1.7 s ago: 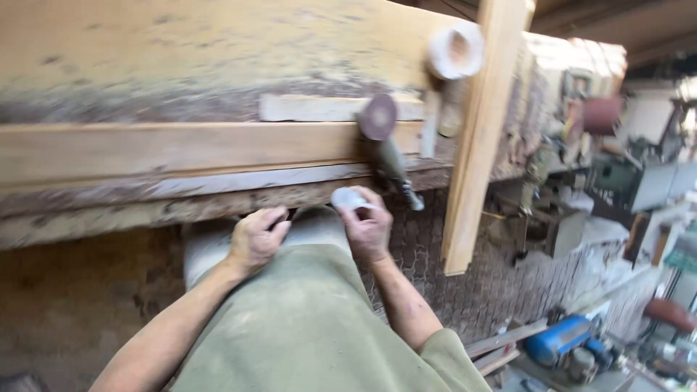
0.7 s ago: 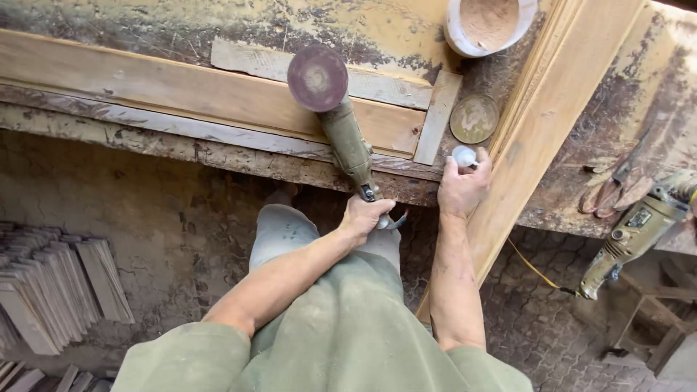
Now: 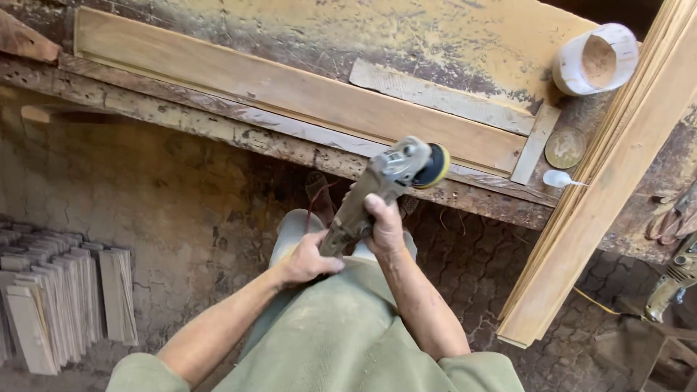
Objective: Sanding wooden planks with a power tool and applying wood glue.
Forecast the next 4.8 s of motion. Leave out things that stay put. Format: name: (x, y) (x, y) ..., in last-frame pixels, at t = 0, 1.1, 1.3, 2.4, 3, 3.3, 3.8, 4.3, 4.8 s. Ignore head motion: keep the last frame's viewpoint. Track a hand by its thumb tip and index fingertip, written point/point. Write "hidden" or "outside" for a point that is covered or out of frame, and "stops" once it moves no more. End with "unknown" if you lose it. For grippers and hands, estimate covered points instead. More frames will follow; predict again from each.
olive angle sander with red cord: (372, 194) (417, 169) (475, 184) (469, 191) (414, 181) (462, 195) (343, 171) (472, 167) (222, 102)
left hand: (343, 265)/(342, 246) (416, 189)/(405, 192) (464, 195)/(449, 197) (457, 207)/(441, 205) (399, 201)/(396, 203) (443, 215)/(435, 210) (343, 193)/(349, 197) (467, 178)/(440, 184) (194, 107)/(210, 126)
right hand: (368, 192)/(369, 180) (412, 175)/(417, 168) (474, 180)/(475, 174) (465, 192)/(467, 180) (402, 186)/(408, 177) (441, 204)/(439, 197) (337, 177)/(348, 168) (470, 163)/(457, 166) (211, 106)/(217, 102)

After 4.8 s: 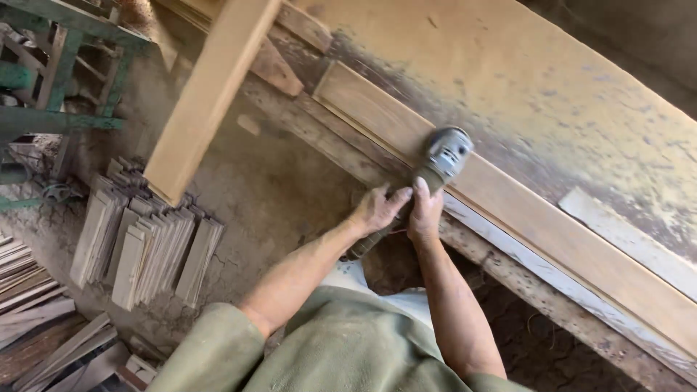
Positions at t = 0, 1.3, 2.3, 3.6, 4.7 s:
olive angle sander with red cord: (428, 180) (438, 223) (482, 247) (308, 112) (649, 360)
left hand: (415, 186)/(404, 194) (423, 237)/(414, 239) (462, 261)/(445, 255) (296, 126)/(307, 144) (650, 373)/(601, 345)
right hand: (417, 179)/(417, 173) (425, 221)/(432, 218) (471, 242)/(458, 245) (292, 117)/(300, 112) (669, 370)/(629, 349)

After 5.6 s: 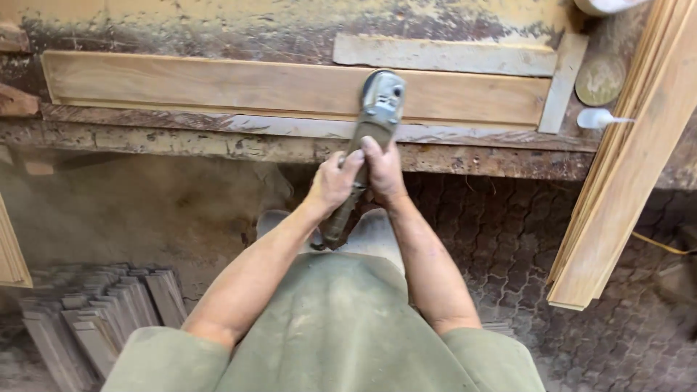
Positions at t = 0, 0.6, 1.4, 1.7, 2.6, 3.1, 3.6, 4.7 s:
olive angle sander with red cord: (371, 138) (461, 136) (382, 140) (471, 175) (491, 140) (396, 134) (283, 124) (387, 152)
left hand: (360, 155)/(354, 165) (449, 146)/(447, 158) (382, 162)/(372, 170) (453, 232)/(423, 203) (451, 196)/(432, 205) (378, 201)/(371, 205) (266, 184)/(271, 190) (357, 220)/(350, 219)
right hand: (362, 142)/(363, 134) (451, 144)/(445, 134) (376, 151)/(379, 138) (461, 181)/(463, 170) (489, 143)/(476, 144) (379, 141)/(380, 137) (270, 122)/(276, 124) (363, 161)/(370, 154)

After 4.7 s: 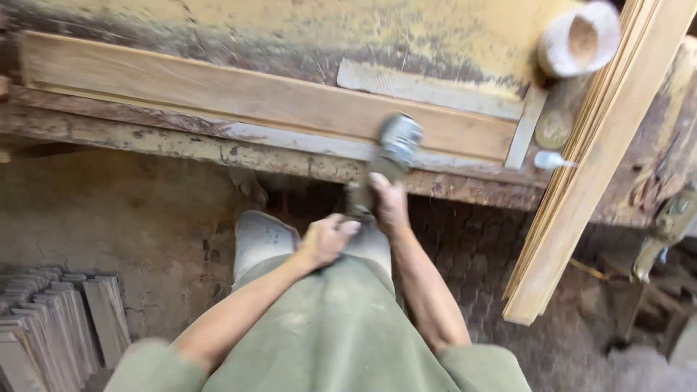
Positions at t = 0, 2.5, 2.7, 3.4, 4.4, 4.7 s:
olive angle sander with red cord: (384, 169) (353, 164) (396, 183) (598, 293) (632, 200) (632, 200)
long wooden plank: (604, 147) (604, 147) (604, 147) (604, 147) (617, 151) (637, 162)
left hand: (353, 230)/(342, 230) (10, 43)/(13, 59) (63, 95)/(31, 92) (283, 220)/(267, 220) (337, 250)/(323, 261) (361, 230)/(343, 226)
right hand: (363, 175)/(368, 169) (312, 179)/(358, 159) (369, 207)/(412, 186) (583, 302)/(616, 301) (576, 241)/(606, 221) (581, 272)/(622, 249)

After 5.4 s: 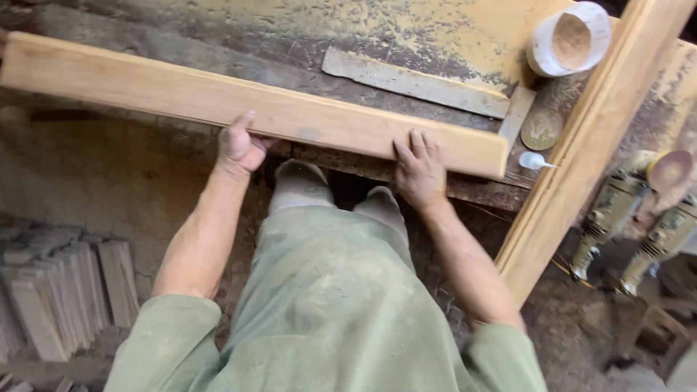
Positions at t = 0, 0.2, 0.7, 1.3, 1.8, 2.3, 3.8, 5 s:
small white glue bottle: (533, 161) (533, 161) (533, 161) (533, 161) (533, 161) (533, 161) (533, 161) (427, 172)
olive angle sander with yellow cord: (667, 237) (667, 237) (667, 237) (667, 237) (667, 237) (676, 223) (418, 230) (276, 117)
long wooden plank: (256, 107) (250, 96) (271, 89) (301, 93) (293, 93) (344, 108) stops
left hand: (252, 114)/(251, 107) (237, 96)/(237, 95) (215, 99)/(217, 77) (222, 89)/(228, 58) (230, 99)/(217, 70) (248, 181)/(225, 178) (403, 304)/(389, 283) (427, 173)/(424, 170)
right hand: (399, 164)/(395, 139) (379, 156)/(378, 130) (389, 141)/(395, 124) (395, 127)/(399, 134) (377, 216)/(389, 206) (620, 252)/(636, 252) (396, 256)/(417, 247) (424, 171)/(432, 156)

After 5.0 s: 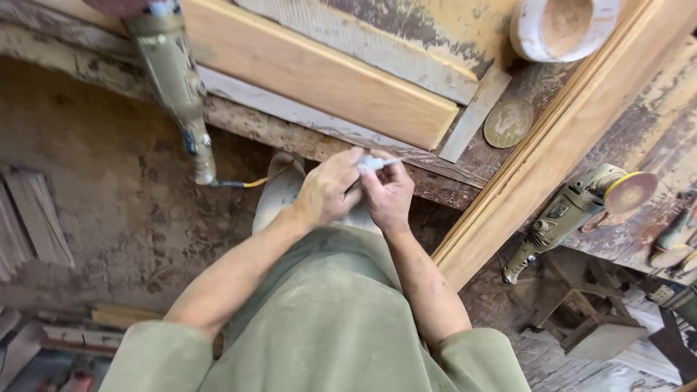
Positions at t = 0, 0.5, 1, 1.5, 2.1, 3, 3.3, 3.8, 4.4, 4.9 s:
small white glue bottle: (372, 164) (384, 142) (373, 143) (368, 129) (344, 132) (331, 144) (329, 142) (299, 137) (349, 131) (356, 131)
round worn sanding disc: (509, 123) (509, 123) (509, 123) (509, 123) (509, 123) (503, 119) (505, 119) (397, 123) (444, 151) (462, 159)
left hand: (362, 179)/(358, 174) (398, 149)/(385, 144) (390, 150)/(375, 149) (382, 134)/(366, 135) (350, 137)/(347, 135) (344, 150)/(333, 155) (342, 147)/(330, 153) (311, 138)/(302, 141) (357, 135)/(346, 132) (373, 135)/(354, 146)
right hand: (362, 170)/(376, 152) (432, 172)/(436, 162) (448, 158)/(444, 167) (447, 156)/(450, 156) (556, 23)/(545, 34) (481, 128)/(509, 94) (499, 127)/(500, 98) (398, 126)/(379, 109) (445, 161)/(435, 142) (456, 165)/(459, 144)

